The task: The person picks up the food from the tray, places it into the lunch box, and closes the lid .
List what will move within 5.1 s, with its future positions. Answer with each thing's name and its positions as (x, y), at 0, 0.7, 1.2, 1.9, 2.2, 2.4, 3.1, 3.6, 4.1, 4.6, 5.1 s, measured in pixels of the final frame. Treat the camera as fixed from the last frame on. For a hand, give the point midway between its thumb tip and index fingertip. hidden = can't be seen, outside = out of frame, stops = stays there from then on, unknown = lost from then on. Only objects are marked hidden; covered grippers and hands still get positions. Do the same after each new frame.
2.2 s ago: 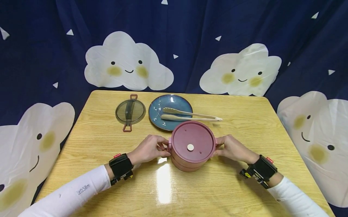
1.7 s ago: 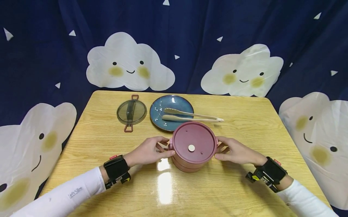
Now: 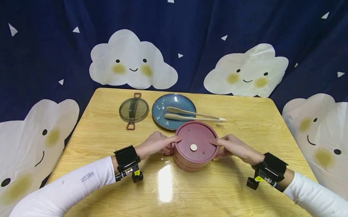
left hand: (175, 144) (178, 145) (179, 144) (179, 144) (179, 144) (178, 144) (172, 143) (169, 140) (172, 141) (177, 141) (175, 140)

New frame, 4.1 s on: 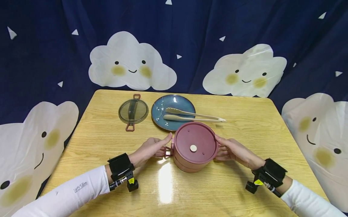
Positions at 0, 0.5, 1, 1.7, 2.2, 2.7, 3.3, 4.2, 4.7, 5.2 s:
pink stacked lunch box: (195, 146) (195, 147) (192, 147) (184, 146) stops
left hand: (171, 142) (177, 141) (174, 141) (166, 141) (163, 141) (156, 132) (139, 110) (135, 105) (135, 106) (131, 107)
right hand: (213, 142) (213, 142) (210, 142) (202, 141) (200, 141) (203, 139) stops

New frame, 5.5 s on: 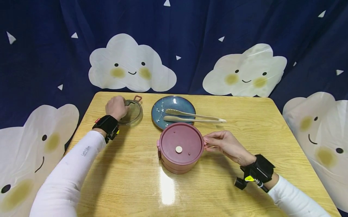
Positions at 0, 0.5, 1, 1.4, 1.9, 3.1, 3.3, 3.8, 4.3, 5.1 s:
smoky transparent lid with latches: (128, 112) (132, 108) (145, 108) (161, 118) (172, 130) (181, 141) stops
left hand: (129, 105) (134, 102) (149, 100) (166, 112) (179, 125) (189, 138) (190, 139) (188, 135) (167, 142) (162, 145)

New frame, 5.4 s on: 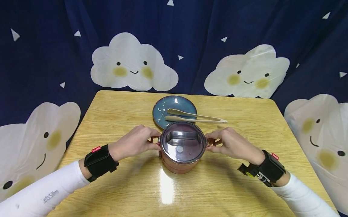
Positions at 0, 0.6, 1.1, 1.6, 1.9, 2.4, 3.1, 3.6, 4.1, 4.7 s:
right hand: (205, 146) (204, 148) (204, 147) (203, 145) (203, 144) (205, 143) (206, 137) (203, 142) stops

